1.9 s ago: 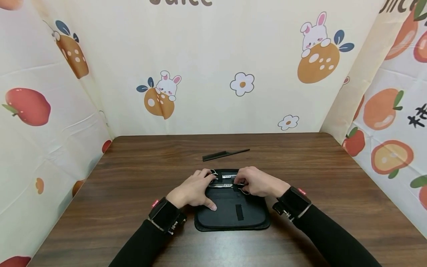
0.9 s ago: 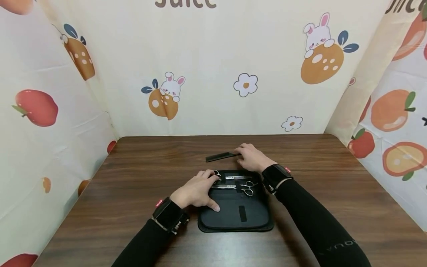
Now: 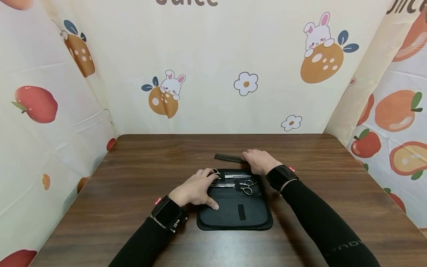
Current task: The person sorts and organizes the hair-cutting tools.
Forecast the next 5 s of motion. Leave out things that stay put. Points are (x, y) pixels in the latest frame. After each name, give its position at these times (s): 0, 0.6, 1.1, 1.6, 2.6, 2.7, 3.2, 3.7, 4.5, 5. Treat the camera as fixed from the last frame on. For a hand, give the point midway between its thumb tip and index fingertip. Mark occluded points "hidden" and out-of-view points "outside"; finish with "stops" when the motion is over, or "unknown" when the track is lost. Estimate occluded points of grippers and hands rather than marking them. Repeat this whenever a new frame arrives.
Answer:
black tail comb: (236, 159) (238, 162) (236, 168) (232, 181) (231, 188) (230, 189) (219, 194) (212, 204) (216, 206) (221, 208)
left hand: (219, 192) (219, 193) (218, 186) (224, 174) (223, 189) (220, 190) (205, 194) (199, 201) (203, 204) (210, 206)
right hand: (249, 163) (249, 165) (247, 171) (241, 182) (245, 193) stops

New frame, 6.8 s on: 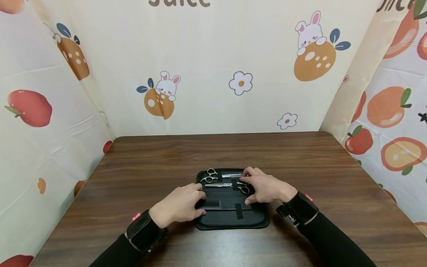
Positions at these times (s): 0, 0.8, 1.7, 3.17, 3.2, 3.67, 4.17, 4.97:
black tail comb: (222, 208) (226, 207) (228, 207) (230, 207) (230, 207) (228, 204) stops
left hand: (204, 210) (204, 209) (200, 209) (201, 209) (201, 208) (201, 189) (199, 175) (203, 174)
right hand: (243, 192) (243, 191) (243, 191) (243, 191) (243, 191) (247, 180) (252, 171) (251, 173)

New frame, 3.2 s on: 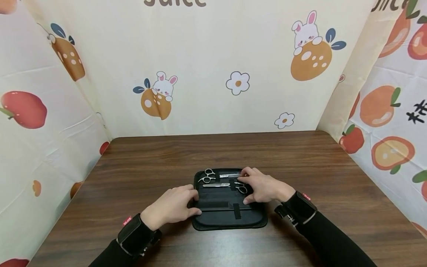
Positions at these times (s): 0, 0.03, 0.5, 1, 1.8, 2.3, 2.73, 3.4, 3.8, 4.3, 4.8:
black zippered tool case: (230, 199) (230, 199) (230, 199) (230, 198) (228, 200) (224, 182) (222, 174) (225, 179) stops
left hand: (198, 209) (199, 209) (199, 190) (196, 176) (200, 175) (200, 157) (198, 159) (205, 184) (210, 182) stops
right hand: (240, 191) (240, 191) (244, 180) (250, 171) (249, 173) (247, 157) (248, 159) (243, 182) (242, 181) (243, 179) (256, 171)

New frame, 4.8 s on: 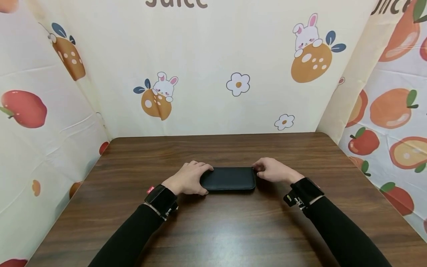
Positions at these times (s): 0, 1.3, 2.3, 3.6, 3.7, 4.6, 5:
right hand: (256, 171) (262, 174) (261, 179) (262, 189) (261, 190) (256, 195) (255, 196)

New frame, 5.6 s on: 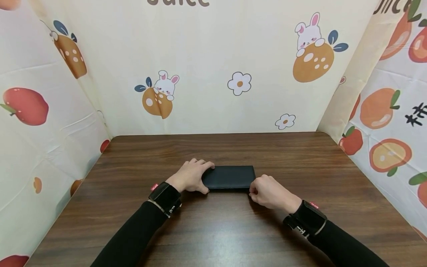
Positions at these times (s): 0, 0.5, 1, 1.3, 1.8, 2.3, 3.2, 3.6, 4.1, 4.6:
left hand: (212, 180) (212, 180) (212, 180) (212, 180) (212, 180) (212, 180) (212, 179) (212, 179) (210, 183) (221, 201)
right hand: (252, 197) (251, 198) (247, 199) (245, 200) (244, 199) (237, 200) (232, 200) (227, 199) (226, 200) (230, 201)

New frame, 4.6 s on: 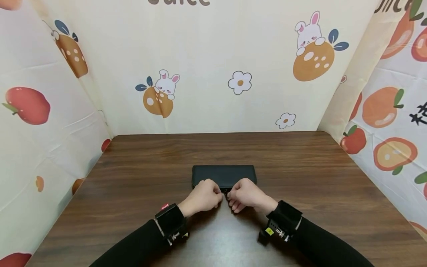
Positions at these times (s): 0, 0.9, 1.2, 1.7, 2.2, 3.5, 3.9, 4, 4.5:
left hand: (222, 200) (229, 197) (227, 199) (225, 200) (219, 198) (205, 197) (205, 197) (205, 197) (198, 197)
right hand: (230, 200) (231, 200) (230, 197) (236, 178) stops

